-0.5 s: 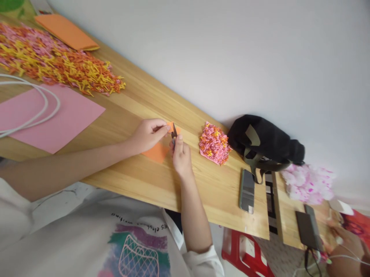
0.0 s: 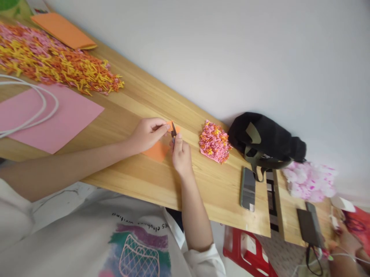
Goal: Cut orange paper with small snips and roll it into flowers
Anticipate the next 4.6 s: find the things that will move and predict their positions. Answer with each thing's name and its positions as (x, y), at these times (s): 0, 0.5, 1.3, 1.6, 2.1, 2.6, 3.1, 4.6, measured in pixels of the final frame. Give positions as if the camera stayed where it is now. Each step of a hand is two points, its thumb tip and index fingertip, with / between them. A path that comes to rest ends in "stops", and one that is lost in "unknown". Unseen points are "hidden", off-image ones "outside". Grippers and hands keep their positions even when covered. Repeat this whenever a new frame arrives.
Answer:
small blue thread snips: (173, 135) (174, 135) (174, 135) (174, 136) (175, 135) (175, 136) (175, 135) (188, 135)
right hand: (179, 131)/(170, 149) (179, 131)/(172, 149) (181, 131)/(170, 150) (179, 130)/(170, 150) (183, 132)/(170, 149) (182, 132)/(170, 149) (181, 131)/(170, 150) (186, 139)/(188, 137)

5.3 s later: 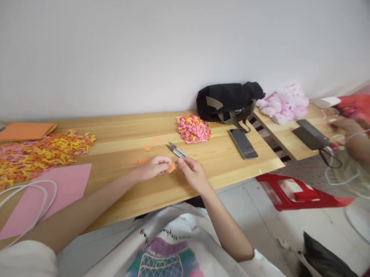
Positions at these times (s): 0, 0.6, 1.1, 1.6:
left hand: (172, 169)/(166, 172) (175, 175)/(172, 177) (176, 171)/(169, 178) (175, 175)/(173, 178)
right hand: (178, 159)/(175, 169) (179, 164)/(180, 169) (177, 167)/(177, 171) (176, 170)/(177, 173)

